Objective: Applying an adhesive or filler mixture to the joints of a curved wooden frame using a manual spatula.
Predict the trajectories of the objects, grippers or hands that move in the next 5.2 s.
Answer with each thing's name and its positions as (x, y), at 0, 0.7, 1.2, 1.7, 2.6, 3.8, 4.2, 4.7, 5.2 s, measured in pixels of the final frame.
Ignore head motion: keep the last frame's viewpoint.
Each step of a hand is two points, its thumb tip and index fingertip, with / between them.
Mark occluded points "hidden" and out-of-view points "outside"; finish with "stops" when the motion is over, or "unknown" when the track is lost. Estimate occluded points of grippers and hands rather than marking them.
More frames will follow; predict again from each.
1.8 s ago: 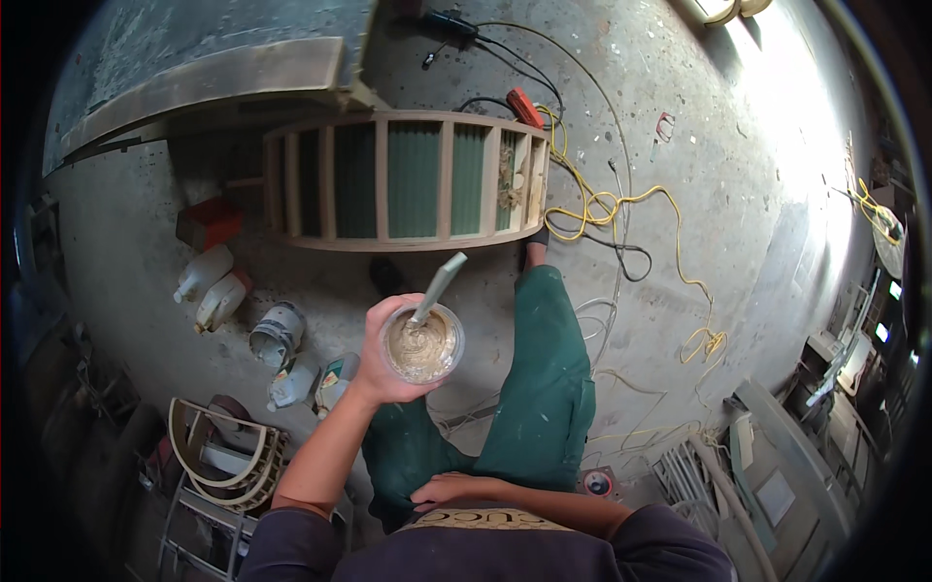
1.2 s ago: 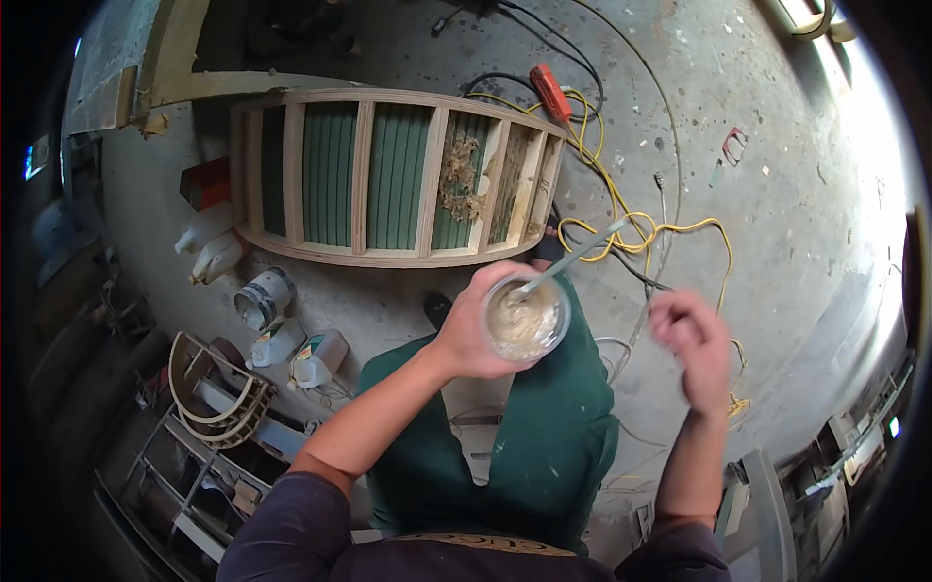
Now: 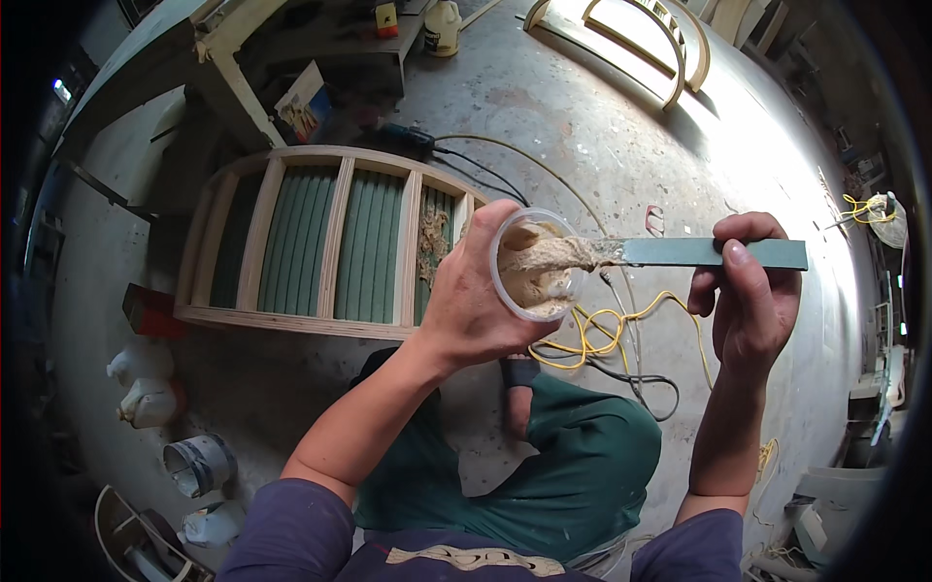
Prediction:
clear plastic cup of filler: (536, 265) (496, 260) (504, 262) (491, 259) (529, 254) (456, 396) (468, 373) (460, 372) (456, 371)
long flat green spatula: (677, 253) (639, 256) (652, 236) (647, 224) (645, 250) (536, 223) (542, 209) (527, 200) (506, 198)
left hand: (557, 309)/(523, 210) (527, 308)/(469, 215) (531, 310)/(467, 218) (525, 307)/(459, 216) (539, 301)/(475, 217) (462, 421)/(456, 368) (467, 397)/(470, 355) (463, 392)/(454, 354) (422, 434)/(431, 411)
right hand: (735, 241)/(717, 221) (739, 248)/(721, 220) (750, 247)/(729, 225) (740, 238)/(721, 219) (728, 260)/(706, 241) (586, 216)/(572, 210) (591, 209)/(578, 200) (567, 203)/(556, 192) (545, 201)/(530, 189)

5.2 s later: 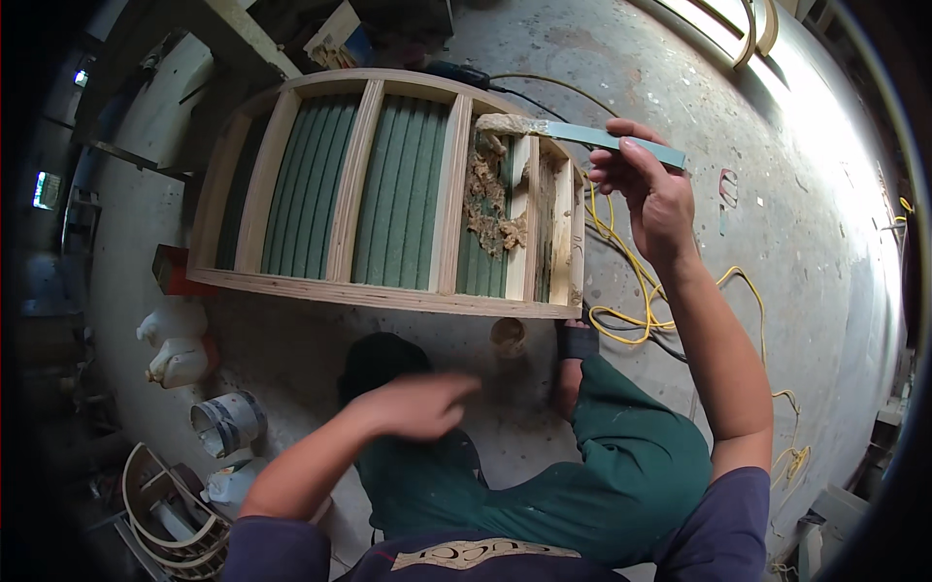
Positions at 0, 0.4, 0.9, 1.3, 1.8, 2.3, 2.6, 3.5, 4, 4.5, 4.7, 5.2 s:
long flat green spatula: (582, 135) (568, 134) (581, 142) (531, 175) (527, 182) (524, 179) (529, 195) (524, 245) (594, 135) (639, 178) (629, 150) (581, 170)
left hand: (461, 412)/(475, 386) (346, 50)/(355, 31) (374, 71)/(375, 68) (381, 75)/(381, 72) (390, 74)/(387, 71) (394, 74)/(392, 69) stops
right hand: (632, 143)/(612, 127) (612, 139)/(596, 127) (630, 150)/(616, 138) (548, 231)/(539, 177) (543, 251)/(533, 192) (532, 239)/(522, 189) (545, 255)/(536, 202) (536, 283)/(531, 241) (635, 107)/(606, 114) (694, 168)/(673, 170) (686, 145)/(660, 150) (659, 196)/(623, 177)

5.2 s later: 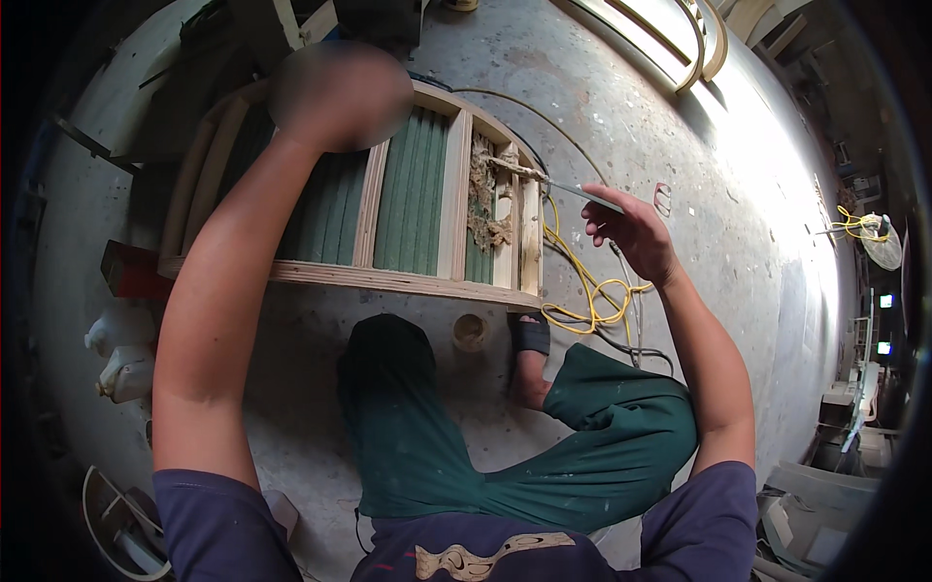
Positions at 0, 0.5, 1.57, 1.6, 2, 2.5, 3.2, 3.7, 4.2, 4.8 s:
long flat green spatula: (553, 182) (551, 191) (529, 177) (531, 179) (553, 189) (558, 163) (518, 156) (557, 177) (516, 157) (565, 178)
right hand: (619, 205)/(586, 189) (595, 225)/(581, 203) (550, 192)/(543, 190) (553, 194)/(546, 192) (583, 205)/(579, 205) (584, 188)/(576, 176) (549, 189)/(541, 166) (594, 205)/(585, 185) (539, 192)/(542, 174) (607, 198)/(605, 187)

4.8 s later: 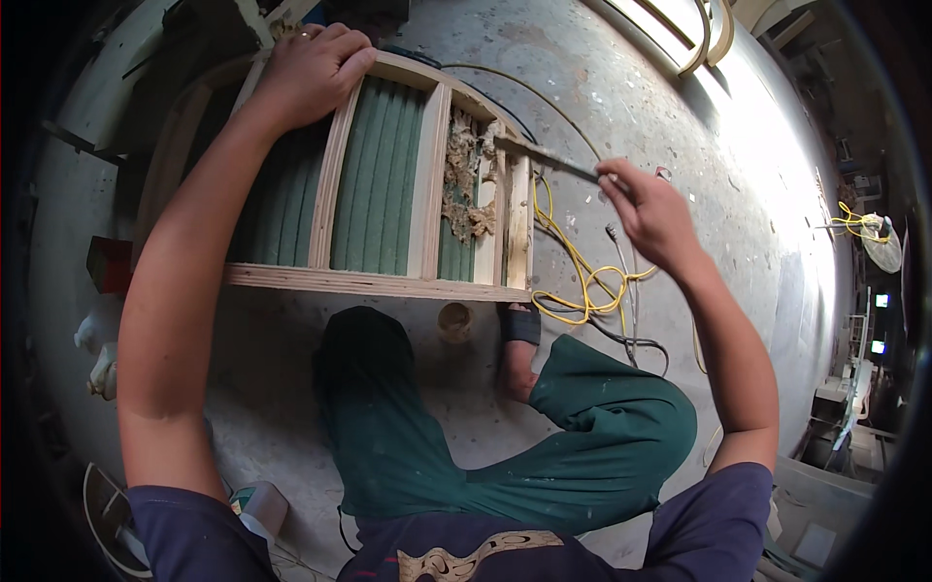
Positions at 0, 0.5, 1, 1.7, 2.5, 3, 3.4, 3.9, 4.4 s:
long flat green spatula: (559, 160) (542, 117) (553, 127) (521, 155) (496, 174) (502, 161) (483, 152) (491, 173) (522, 162)
right hand: (605, 183)/(604, 171) (580, 115)/(586, 110) (595, 125)/(592, 121) (570, 191)/(546, 161) (521, 210)/(521, 207) (517, 184)/(510, 181) (498, 187)/(490, 174) (523, 213)/(505, 182) (547, 197)/(529, 183)

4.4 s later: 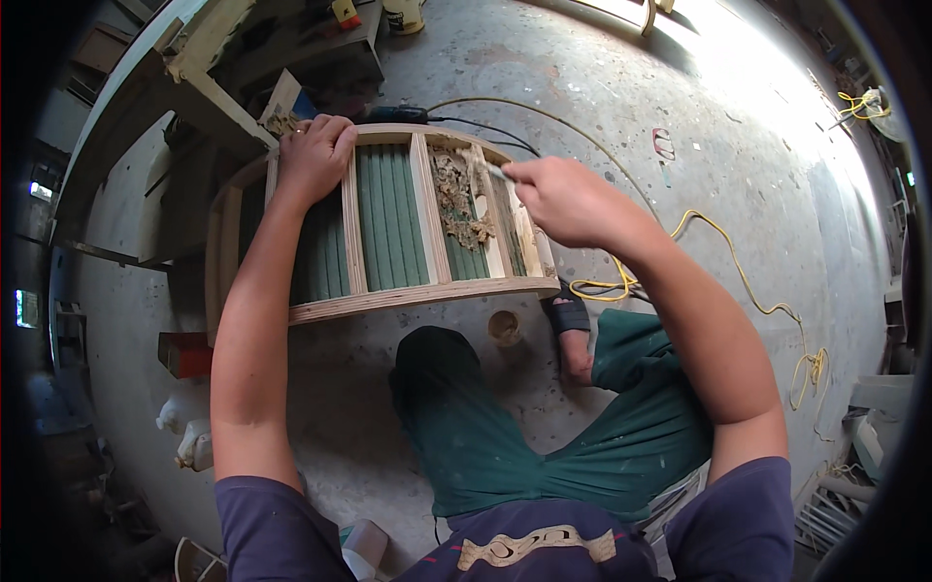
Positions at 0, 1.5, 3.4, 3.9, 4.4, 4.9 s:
long flat green spatula: (495, 172) (479, 174) (625, 298) (541, 314) (529, 319) (534, 327)
right hand: (522, 192)/(510, 187) (512, 197)/(498, 180) (666, 286)/(651, 293) (577, 320)/(573, 314) (552, 334)/(552, 331) (556, 322)/(551, 321)

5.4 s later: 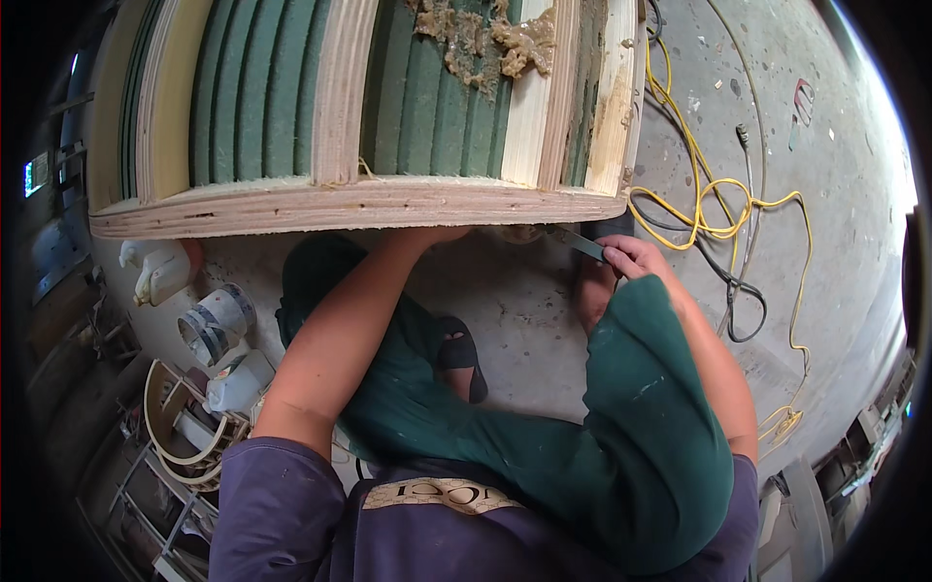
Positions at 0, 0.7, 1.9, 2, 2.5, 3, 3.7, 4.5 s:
clear plastic cup of filler: (518, 233) (522, 234) (537, 234) stops
long flat green spatula: (577, 243) (582, 245) (569, 301) (587, 305) (580, 81) (561, 7) (546, 114) (579, 119)
left hand: (469, 206)/(463, 184) (404, 193)/(430, 189) unknown
right hand: (608, 252)/(596, 249) (598, 258)/(587, 248) (609, 324)/(589, 285) (644, 327)/(623, 280) (691, 190)/(672, 109) (687, 124)/(648, 40) (646, 235)/(605, 146) (693, 246)/(652, 168)

